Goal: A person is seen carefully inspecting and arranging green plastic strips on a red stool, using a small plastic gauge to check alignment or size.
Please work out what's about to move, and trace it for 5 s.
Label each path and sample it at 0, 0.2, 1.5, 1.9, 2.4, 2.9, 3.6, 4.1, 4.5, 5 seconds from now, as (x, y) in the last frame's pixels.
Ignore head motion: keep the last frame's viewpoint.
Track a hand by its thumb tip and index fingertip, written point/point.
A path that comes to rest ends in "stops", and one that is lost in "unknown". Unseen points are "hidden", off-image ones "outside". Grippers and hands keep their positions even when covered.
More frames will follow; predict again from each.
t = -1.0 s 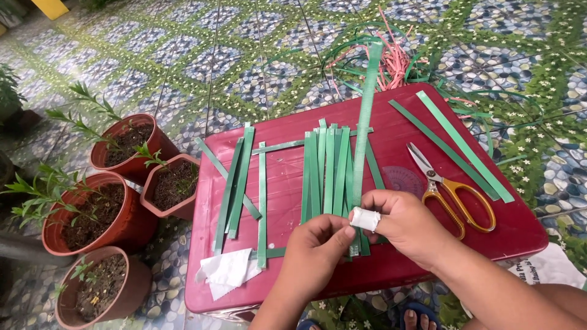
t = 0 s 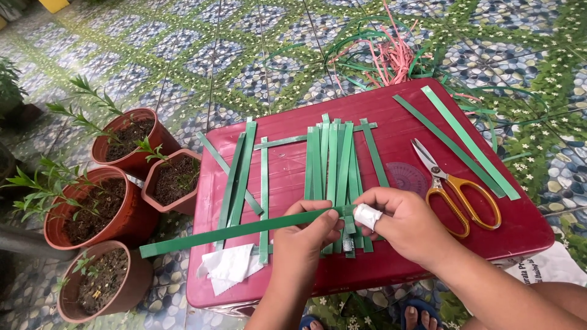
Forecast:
long green plastic strip: (248, 228) (246, 232) (248, 227) (254, 213) (248, 209) (257, 207) (253, 207) (257, 207) (262, 210) (252, 222)
right hand: (358, 214)/(352, 217) (356, 214)/(353, 220) (361, 219)/(354, 227) (363, 219)/(353, 226) (356, 219)/(352, 228) (369, 204)/(354, 212) (365, 217)/(355, 223) (368, 216)/(353, 221) (361, 216)/(358, 218) (359, 231)/(357, 214)

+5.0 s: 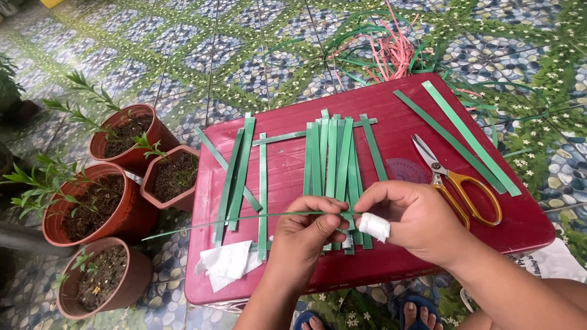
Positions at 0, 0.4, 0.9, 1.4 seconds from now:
long green plastic strip: (249, 217) (248, 225) (261, 221) (265, 214)
left hand: (337, 215)/(335, 212) (337, 218)/(335, 217) (352, 225)/(343, 213) (342, 213)/(332, 205)
right hand: (358, 227)/(356, 209) (374, 208)/(358, 206) (363, 215)/(361, 214) (368, 208)/(358, 207)

